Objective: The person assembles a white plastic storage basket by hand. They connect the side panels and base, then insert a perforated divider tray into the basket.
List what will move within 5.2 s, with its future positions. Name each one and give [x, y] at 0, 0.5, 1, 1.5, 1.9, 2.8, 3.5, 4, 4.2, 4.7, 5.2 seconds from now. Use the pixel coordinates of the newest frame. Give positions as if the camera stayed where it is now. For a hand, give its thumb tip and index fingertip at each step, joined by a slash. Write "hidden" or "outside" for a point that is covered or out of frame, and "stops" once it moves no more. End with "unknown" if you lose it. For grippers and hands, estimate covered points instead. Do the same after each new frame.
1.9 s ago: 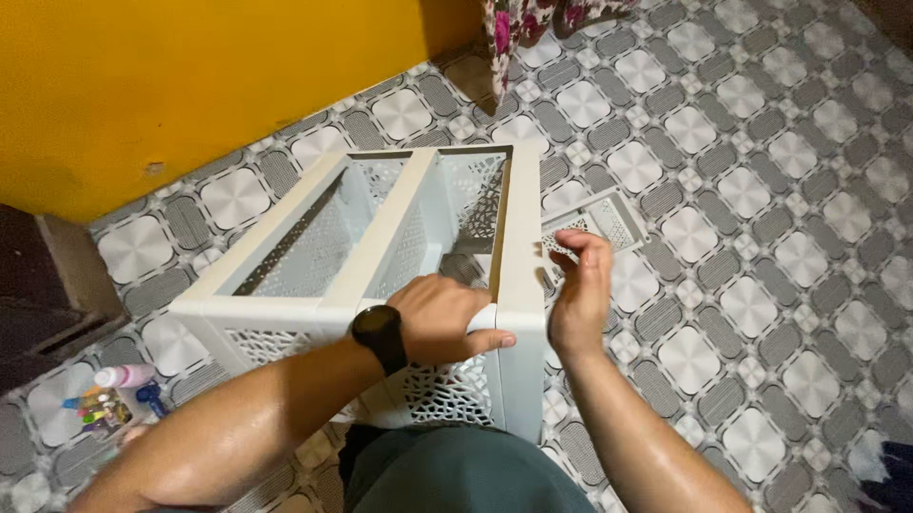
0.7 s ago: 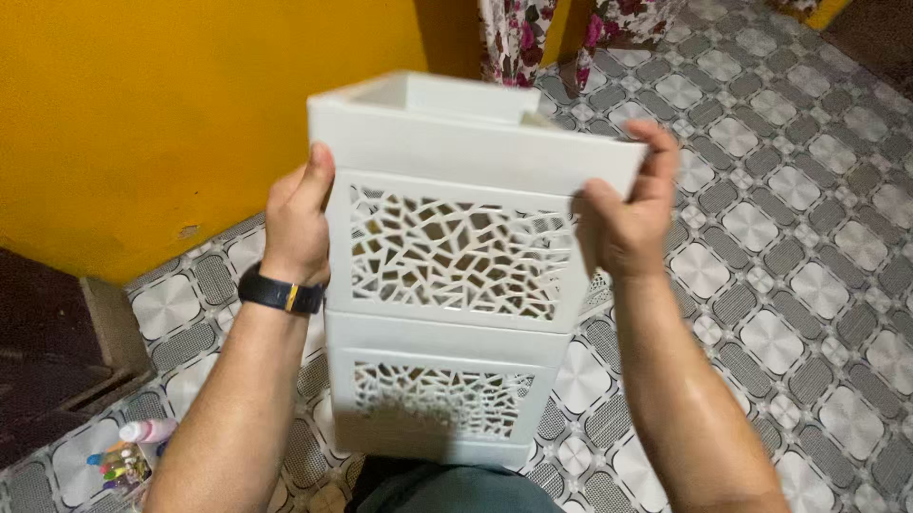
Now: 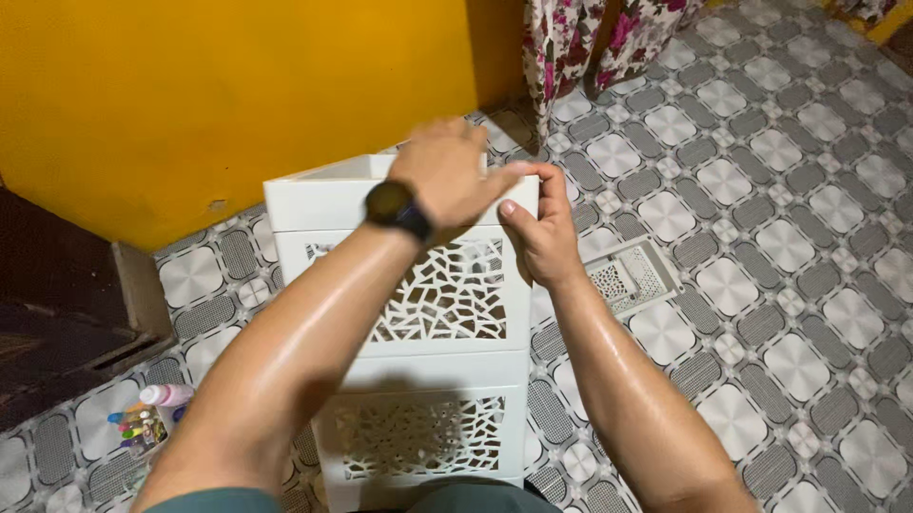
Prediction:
white plastic storage basket rack: [414, 328] [425, 317] [431, 318] [435, 316] [442, 309] [453, 305] [461, 311] [471, 302] [473, 302] [479, 302] [473, 283]
left hand: [525, 167]/[479, 140] [543, 176]/[485, 195] [550, 185]/[491, 200] [567, 194]/[507, 206] [580, 198]/[520, 205] [583, 193]/[536, 184] [441, 196]/[395, 201] [393, 184]/[394, 178] [360, 158]/[392, 188] [337, 162]/[422, 189] [295, 159]/[385, 181]
right hand: [511, 203]/[526, 171] [536, 306]/[511, 306] [553, 249]/[528, 245] [582, 204]/[580, 203] [589, 187]/[555, 192] [585, 190]/[570, 201] [564, 126]/[552, 155] [501, 161]/[509, 183] [495, 161]/[515, 158] [375, 64]/[406, 75] [533, 107]/[546, 134]

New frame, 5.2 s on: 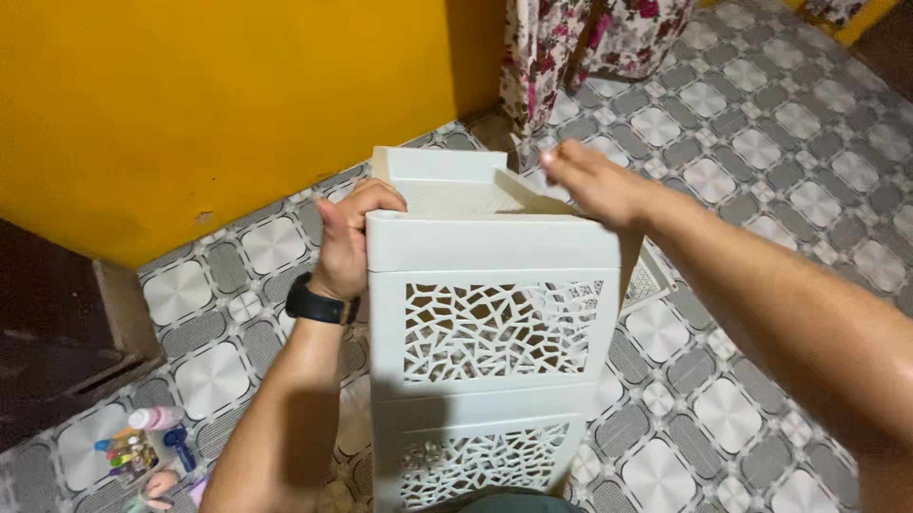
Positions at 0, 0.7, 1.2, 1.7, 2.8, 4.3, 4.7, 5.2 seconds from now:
white plastic storage basket rack: [492, 331] [501, 333] [507, 344] [503, 334] [503, 262] [462, 253] [463, 276] [464, 285]
left hand: [313, 209]/[398, 223] [333, 207]/[415, 228] [352, 214]/[429, 238] [306, 226]/[401, 234] [439, 277]/[442, 279] [356, 256]/[378, 256] [362, 289]/[377, 283] [382, 292]/[387, 293]
right hand: [547, 150]/[557, 173] [518, 185]/[527, 184] [429, 123]/[446, 110] [542, 80]/[542, 100] [586, 346]/[632, 297] [653, 231]/[629, 221] [591, 242]/[581, 229] [589, 266]/[592, 224]

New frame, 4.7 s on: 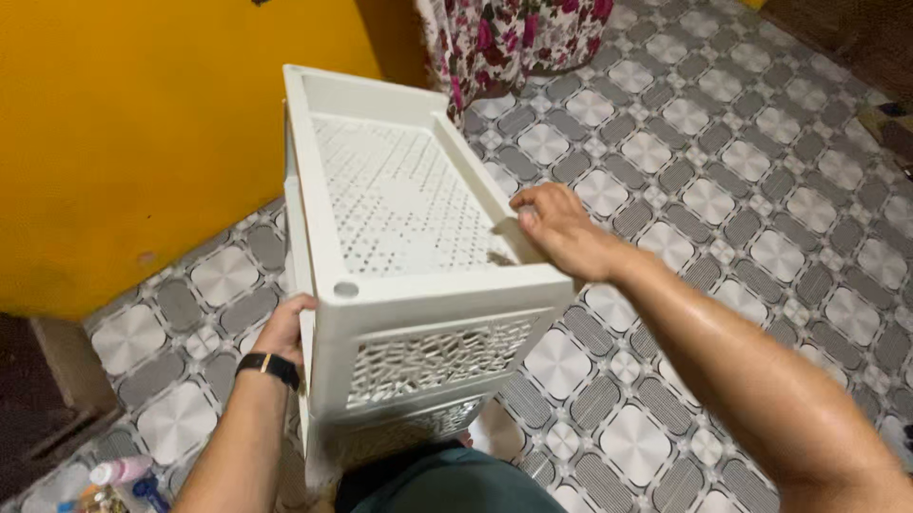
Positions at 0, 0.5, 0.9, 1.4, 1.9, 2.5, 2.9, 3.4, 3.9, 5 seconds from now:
white plastic storage basket rack: [414, 271] [422, 281] [422, 291] [411, 280] [355, 312] [330, 342] [349, 346] [337, 334] [303, 358] [224, 378]
left hand: [317, 302]/[333, 293] [339, 301]/[347, 302] [365, 288]/[368, 289] [318, 287]/[336, 286] [240, 279]/[258, 272] [425, 222]/[373, 227] [432, 219]/[383, 233] [430, 212]/[365, 217] [405, 228]/[349, 212] [229, 224]/[196, 225]
right hand: [524, 216]/[517, 205] [524, 239]/[524, 198] [396, 200]/[399, 166] [529, 265]/[523, 218] [465, 235]/[476, 206] [453, 303]/[454, 271] [457, 311]/[451, 328] [441, 358]/[439, 337] [398, 364]/[397, 344] [358, 413]/[355, 396]

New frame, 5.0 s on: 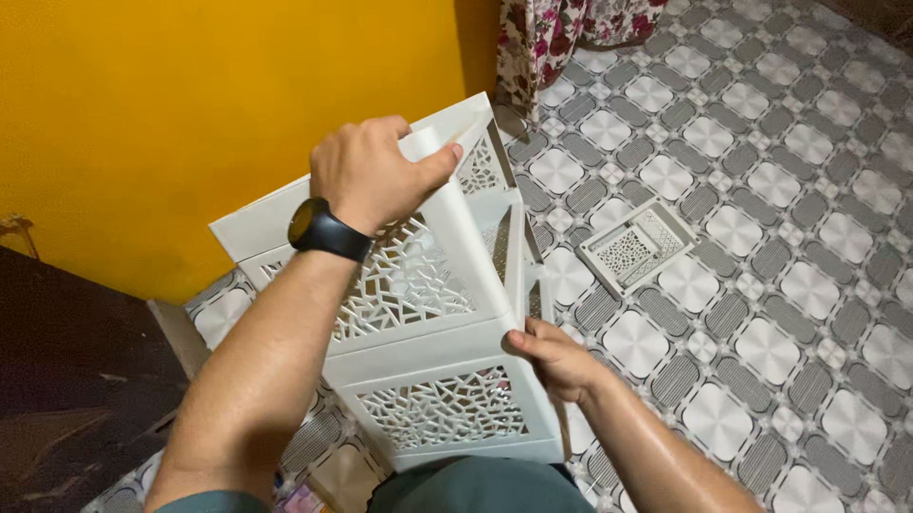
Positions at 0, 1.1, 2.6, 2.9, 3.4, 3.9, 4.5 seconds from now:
white plastic storage basket rack: [414, 296] [409, 331] [436, 336] [473, 320] [421, 315] [397, 381] [398, 384]
left hand: [455, 152]/[415, 158] [458, 182]/[421, 183] [488, 189]/[445, 151] [375, 301]/[370, 301] [400, 218]/[374, 231] [455, 331]/[426, 339] [482, 352]/[447, 360]
right hand: [515, 334]/[490, 333] [483, 362]/[474, 343] [486, 220]/[483, 180] [539, 204]/[540, 168] [576, 286]/[582, 257] [522, 303]/[509, 276] [513, 310]/[481, 290]

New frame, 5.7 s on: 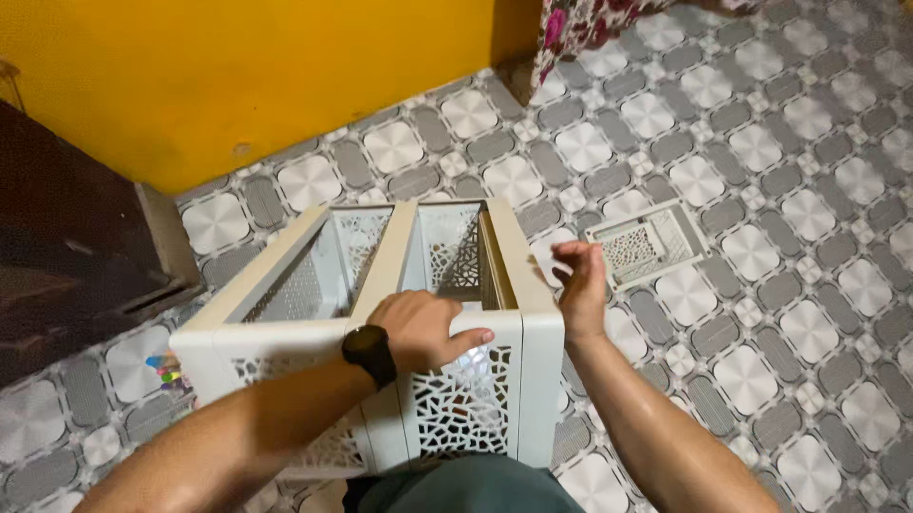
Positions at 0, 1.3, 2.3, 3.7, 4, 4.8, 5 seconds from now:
white plastic storage basket rack: [385, 335] [392, 329] [409, 311] [394, 318] [401, 322] [396, 243] [426, 228]
left hand: [490, 336]/[449, 333] [509, 353]/[465, 338] [404, 304]/[363, 297] [343, 267]/[350, 284] [362, 273]/[359, 292] [390, 319]/[340, 318] [374, 266]/[321, 239]
right hand: [591, 245]/[548, 247] [530, 307]/[516, 314] [539, 317]/[534, 307] [580, 300]/[572, 295] [558, 312]/[573, 303] [531, 250]/[526, 241] [532, 282]/[532, 263]

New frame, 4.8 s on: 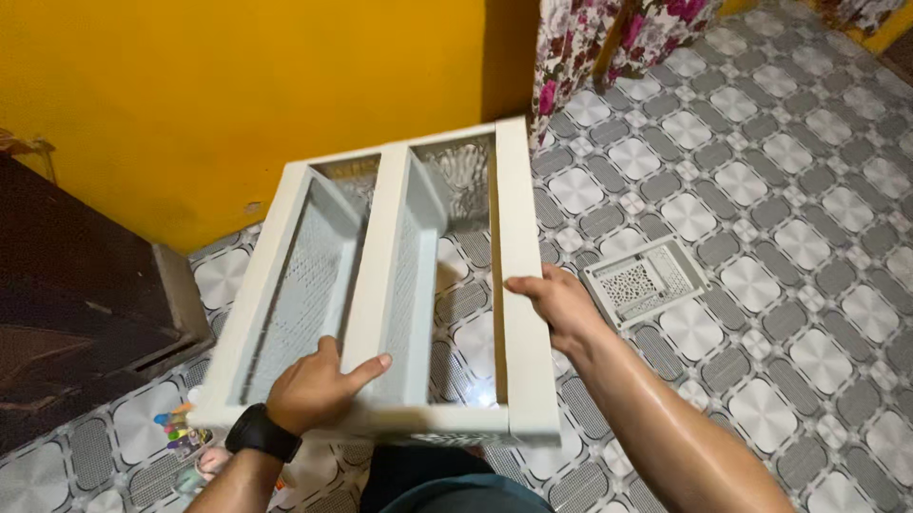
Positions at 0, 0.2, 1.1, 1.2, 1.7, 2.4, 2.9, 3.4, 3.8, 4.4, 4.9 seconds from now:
white plastic storage basket rack: [385, 285] [413, 269] [426, 275] [412, 268] [403, 317] [398, 366] [391, 374] [390, 379] [407, 368] [409, 365] [419, 359]
left hand: [382, 358]/[334, 361] [364, 307]/[314, 286] [406, 266]/[400, 206] [406, 279]/[408, 218] [397, 257]/[371, 209] [414, 294]/[355, 303] [420, 330]/[364, 328] [418, 337]/[364, 334] [439, 333]/[380, 331] [447, 337]/[388, 336] [473, 348]/[415, 341]
right hand: [513, 283]/[509, 276] [515, 314]/[515, 295] [616, 241]/[564, 246] [588, 249]/[561, 259] [542, 401]/[531, 348] [552, 392]/[542, 363] [557, 234]/[524, 244] [556, 248]/[525, 262] [583, 247]/[556, 264] [623, 256]/[588, 266] [664, 276]/[625, 291]

